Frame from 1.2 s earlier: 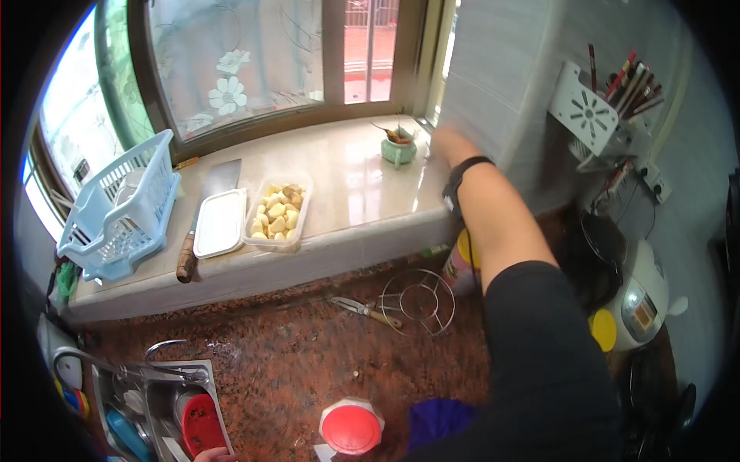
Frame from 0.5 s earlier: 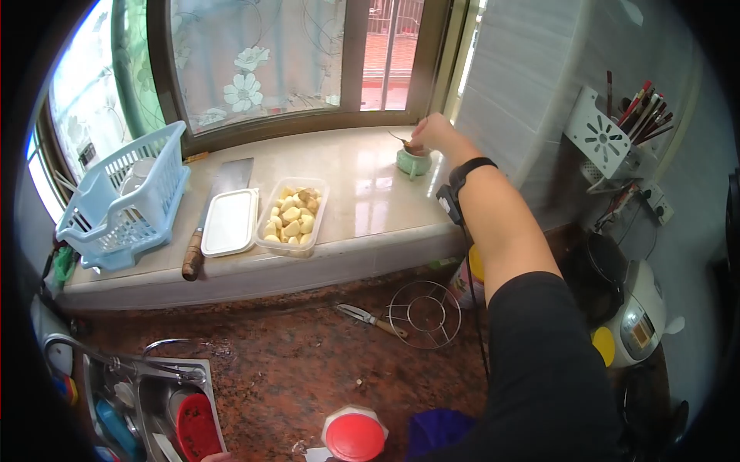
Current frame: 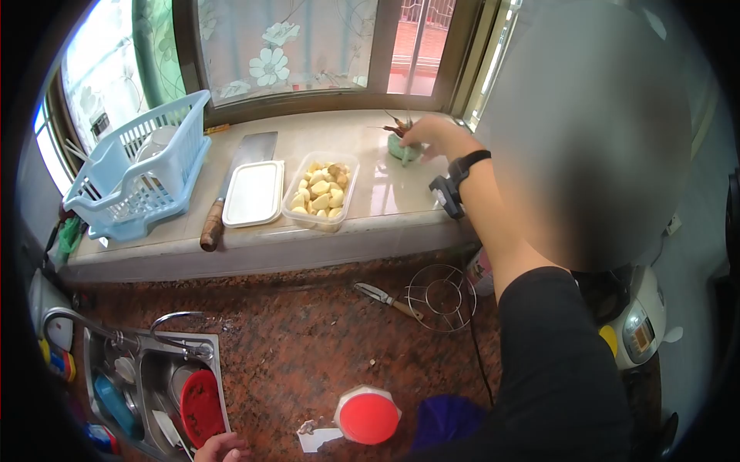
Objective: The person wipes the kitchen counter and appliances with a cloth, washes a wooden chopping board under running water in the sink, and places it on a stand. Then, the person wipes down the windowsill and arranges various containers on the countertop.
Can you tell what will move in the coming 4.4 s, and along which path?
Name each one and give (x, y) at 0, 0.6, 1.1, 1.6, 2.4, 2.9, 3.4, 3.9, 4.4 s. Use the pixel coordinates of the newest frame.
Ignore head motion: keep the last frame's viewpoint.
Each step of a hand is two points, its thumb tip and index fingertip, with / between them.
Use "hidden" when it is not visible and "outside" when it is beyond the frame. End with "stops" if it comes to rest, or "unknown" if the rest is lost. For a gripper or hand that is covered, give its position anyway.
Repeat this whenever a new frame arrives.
small green pot of chilies: (404, 147) hidden hidden hidden hidden (360, 143) stops
purple cloth: (446, 419) (446, 419) (440, 420) (520, 440) (479, 446) outside outside (491, 425) (491, 394)
blue spray bottle with red trigger: hidden hidden hidden hidden hidden hidden hidden (423, 293) (430, 272)
left hand: (235, 452)/(234, 435) (298, 460)/(287, 431) (324, 454)/(308, 422) outside unknown
right hand: (400, 141)/(407, 137) (489, 178)/(482, 157) (462, 437)/(453, 419) (526, 425)/(525, 424) (479, 440)/(487, 434) outside outside/(486, 448) (510, 409)/(508, 408) (504, 402)/(508, 386)

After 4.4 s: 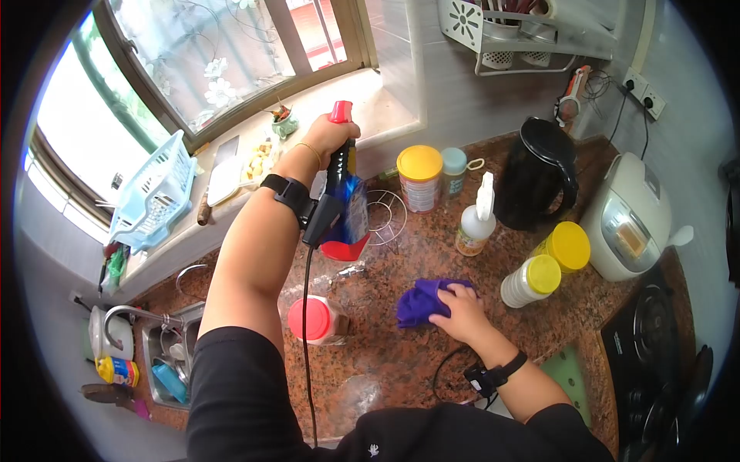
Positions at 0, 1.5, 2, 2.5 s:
purple cloth: (428, 301) (348, 72) (313, 113) (317, 109)
blue spray bottle with red trigger: (343, 196) (252, 306) stops
left hand: (360, 131)/(355, 124) (231, 286)/(209, 280) stops
right hand: (437, 309)/(440, 292) (344, 84)/(345, 73) (338, 123)/(325, 123) (323, 111)/(321, 104)

